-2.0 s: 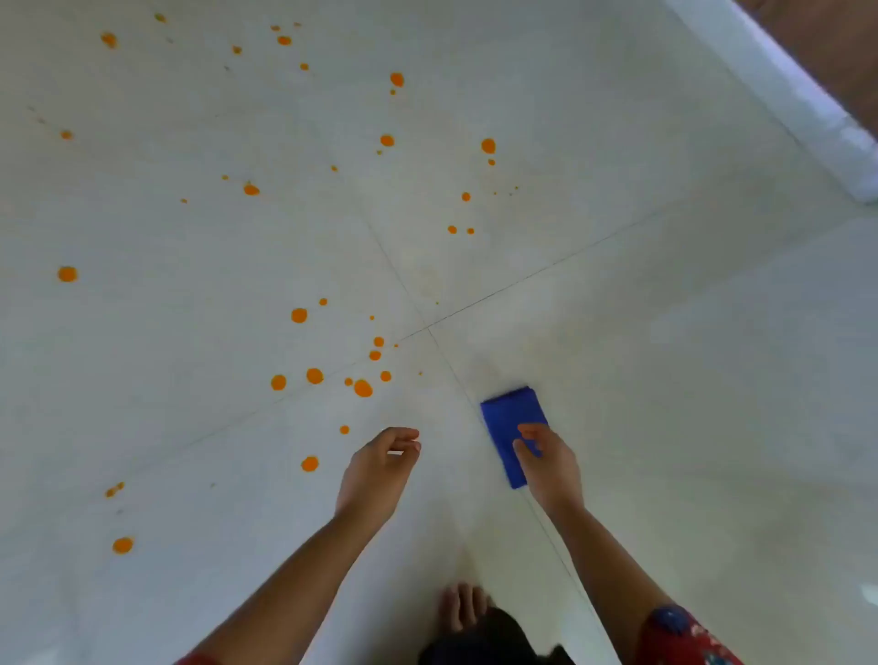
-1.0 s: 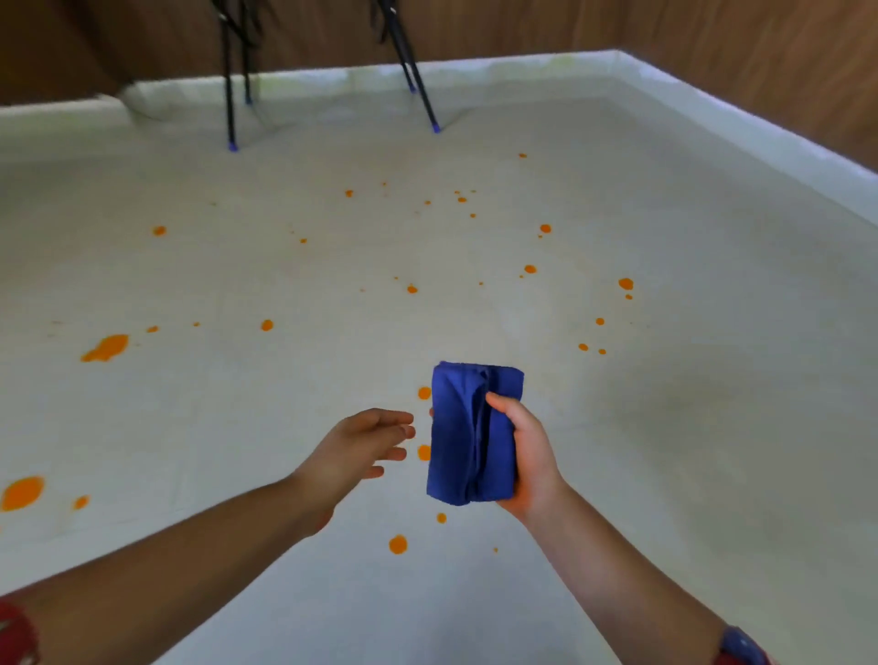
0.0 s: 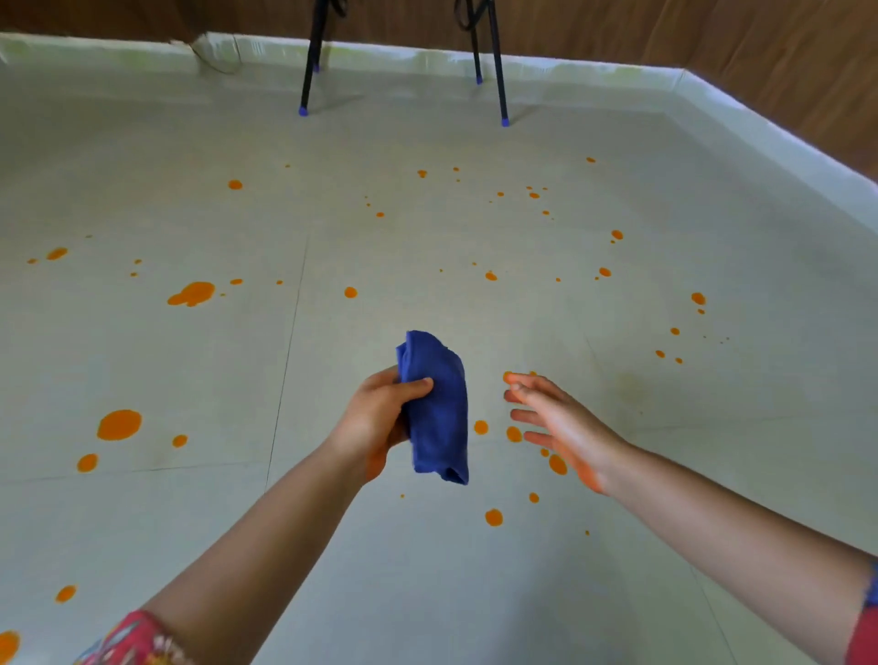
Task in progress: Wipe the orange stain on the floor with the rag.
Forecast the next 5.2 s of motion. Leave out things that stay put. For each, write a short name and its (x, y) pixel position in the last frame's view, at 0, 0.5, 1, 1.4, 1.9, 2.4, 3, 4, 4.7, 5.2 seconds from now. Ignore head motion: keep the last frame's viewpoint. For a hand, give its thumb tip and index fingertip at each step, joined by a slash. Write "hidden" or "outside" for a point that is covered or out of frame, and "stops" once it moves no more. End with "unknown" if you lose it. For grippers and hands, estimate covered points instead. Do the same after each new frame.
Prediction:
blue rag: (435, 406) (429, 459) (342, 573) (350, 563) (327, 560) (253, 527) (102, 549) (96, 584) (239, 579) (302, 478)
left hand: (429, 384)/(439, 375) (340, 458)/(350, 442) (204, 638)/(193, 597) (156, 649)/(119, 616) (117, 662)/(96, 621) outside outside outside (77, 635)/(41, 600) (227, 588)/(131, 540)
right hand: (510, 386)/(501, 377) (435, 451)/(432, 445) (387, 626)/(351, 585) (322, 612)/(296, 577) (303, 590)/(275, 560) (225, 552)/(199, 528) (51, 583)/(48, 563) (46, 629)/(27, 611) (217, 614)/(177, 603) (277, 494)/(258, 470)

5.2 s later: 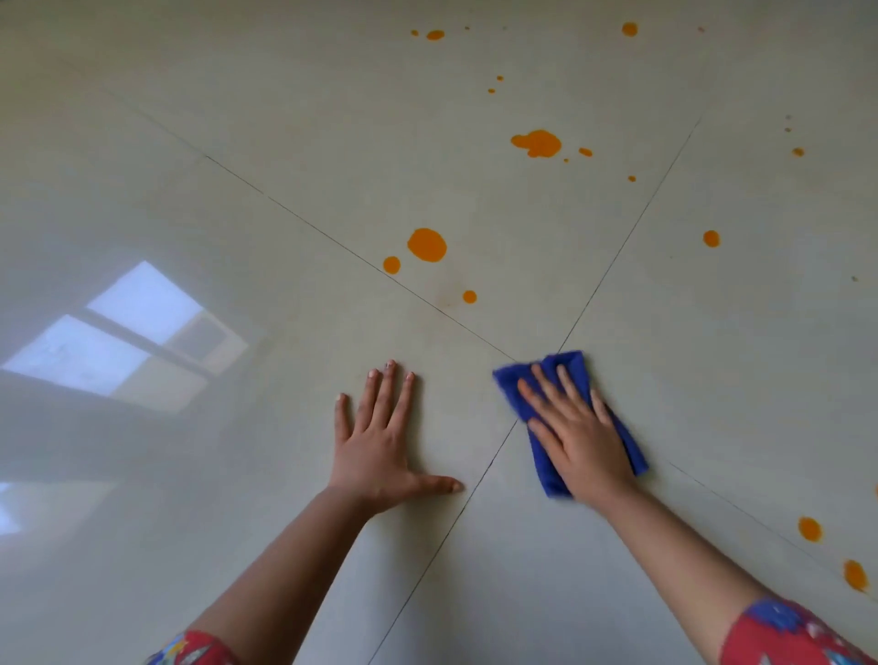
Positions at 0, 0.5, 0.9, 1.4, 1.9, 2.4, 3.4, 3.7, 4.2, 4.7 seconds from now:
blue rag: (568, 422) (607, 422) (552, 400) (530, 319) (507, 259) (491, 266) (503, 279) (445, 332) (402, 300) (450, 350)
left hand: (464, 481)/(405, 367) (465, 480)/(406, 366) (425, 391)/(377, 320) (373, 327)/(341, 284) (355, 324)/(341, 282) (333, 326)/(317, 287) (337, 324)/(322, 289) (338, 325)/(322, 290) (338, 325)/(323, 294) (352, 324)/(338, 294)
right hand: (535, 418)/(525, 378) (573, 410)/(569, 373) (520, 397)/(510, 362) (498, 314)/(490, 283) (476, 240)/(474, 225) (460, 266)/(453, 237) (471, 284)/(455, 255) (422, 352)/(392, 326) (372, 311)/(353, 286) (420, 361)/(399, 330)

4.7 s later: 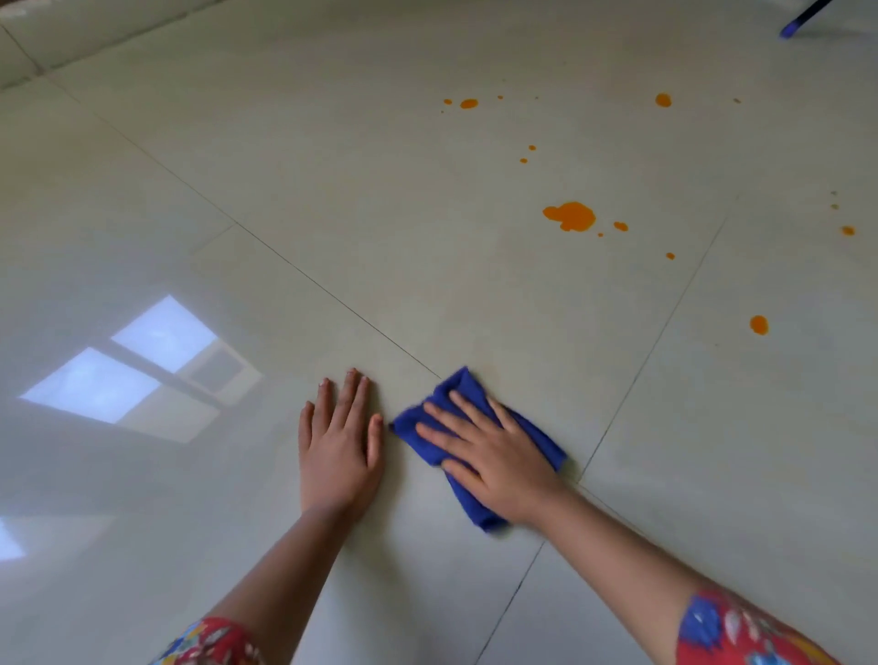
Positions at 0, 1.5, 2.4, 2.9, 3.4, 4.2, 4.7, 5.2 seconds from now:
blue rag: (477, 446) outside outside outside outside outside outside outside
left hand: (374, 415)/(361, 377) (561, 584)/(549, 470) outside/(700, 600) outside outside outside/(825, 664) outside/(828, 664) outside
right hand: (445, 457)/(423, 419) outside/(713, 623) outside outside outside outside outside outside

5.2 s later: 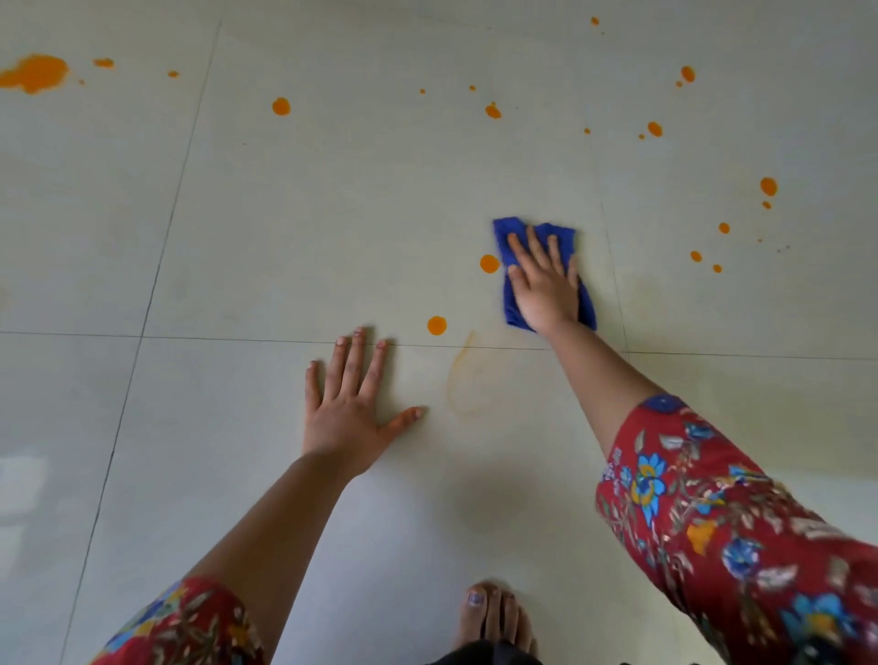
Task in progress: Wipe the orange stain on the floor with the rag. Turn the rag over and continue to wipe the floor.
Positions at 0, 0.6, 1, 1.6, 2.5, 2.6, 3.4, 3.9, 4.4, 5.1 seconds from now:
blue rag: (542, 274) (455, 337) (509, 331) (510, 347) (553, 315) (514, 291) (438, 255) (250, 161) (149, 97) (182, 73)
left hand: (417, 406)/(378, 334) (420, 404)/(371, 339) (425, 450)/(361, 333) (423, 456)/(367, 332) (371, 396)/(364, 343) (360, 388)/(355, 335) (374, 189)/(380, 171) (219, 56)/(265, 94) outside/(110, 52) outside/(161, 14)
right hand: (513, 264)/(517, 234) (427, 345)/(410, 312) (475, 327)/(474, 294) (478, 347)/(473, 310) (522, 311)/(515, 280) (479, 284)/(479, 257) (486, 198)/(486, 199) (263, 96)/(234, 126) (132, 5)/(143, 64) (300, 38)/(234, 55)

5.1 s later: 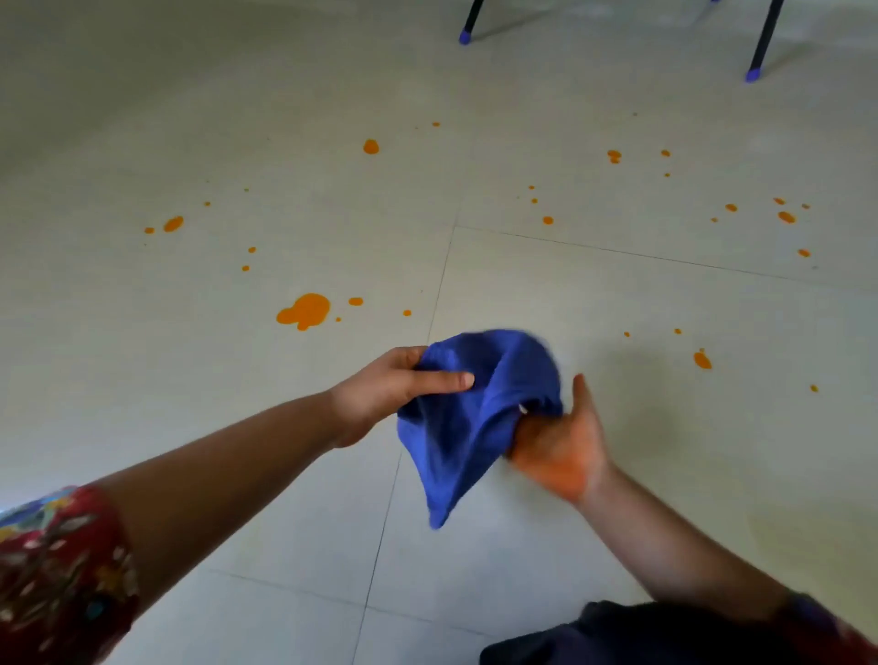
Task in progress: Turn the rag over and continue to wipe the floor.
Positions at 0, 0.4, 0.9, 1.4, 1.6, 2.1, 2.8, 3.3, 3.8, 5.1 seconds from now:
blue rag: (475, 409) (526, 393) (642, 405) (794, 508) (870, 579) outside outside outside outside outside
left hand: (476, 381)/(479, 376) (503, 355)/(515, 362) (621, 395)/(626, 339) (803, 462)/(814, 454) outside outside outside outside outside outside
right hand: (570, 362)/(503, 365) (566, 380)/(552, 373) (691, 408)/(702, 370) (852, 524)/(864, 484) outside/(857, 533) outside outside outside outside outside

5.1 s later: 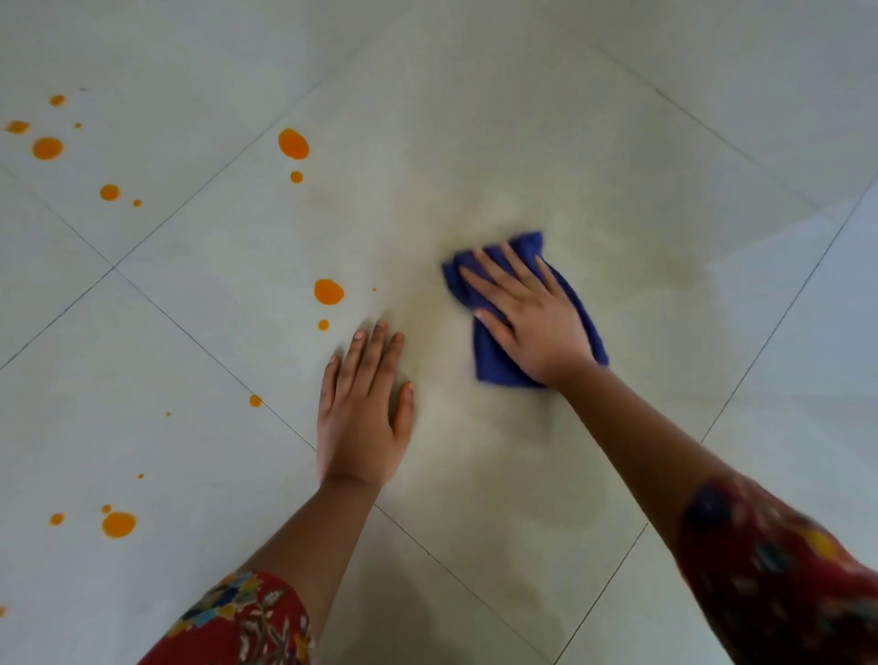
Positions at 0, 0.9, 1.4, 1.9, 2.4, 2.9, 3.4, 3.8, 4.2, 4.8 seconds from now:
blue rag: (521, 310) (461, 298) (518, 408) (493, 444) (434, 499) (395, 393) (400, 303) (362, 391) (303, 465) (282, 419)
left hand: (402, 382)/(392, 334) (400, 384)/(390, 336) (396, 382)/(392, 335) (348, 422)/(350, 388) (295, 595)/(229, 536) (289, 602)/(220, 541) (284, 597)/(234, 542) (275, 609)/(234, 541) (225, 623)/(187, 554) (153, 659)/(76, 599)
right hand: (483, 305)/(473, 265) (417, 295)/(412, 252) (466, 403)/(467, 351) (444, 440)/(451, 394) (392, 504)/(382, 454) (355, 394)/(360, 349) (363, 298)/(374, 256) (322, 407)/(306, 363) (264, 489)/(237, 451) (231, 428)/(234, 378)

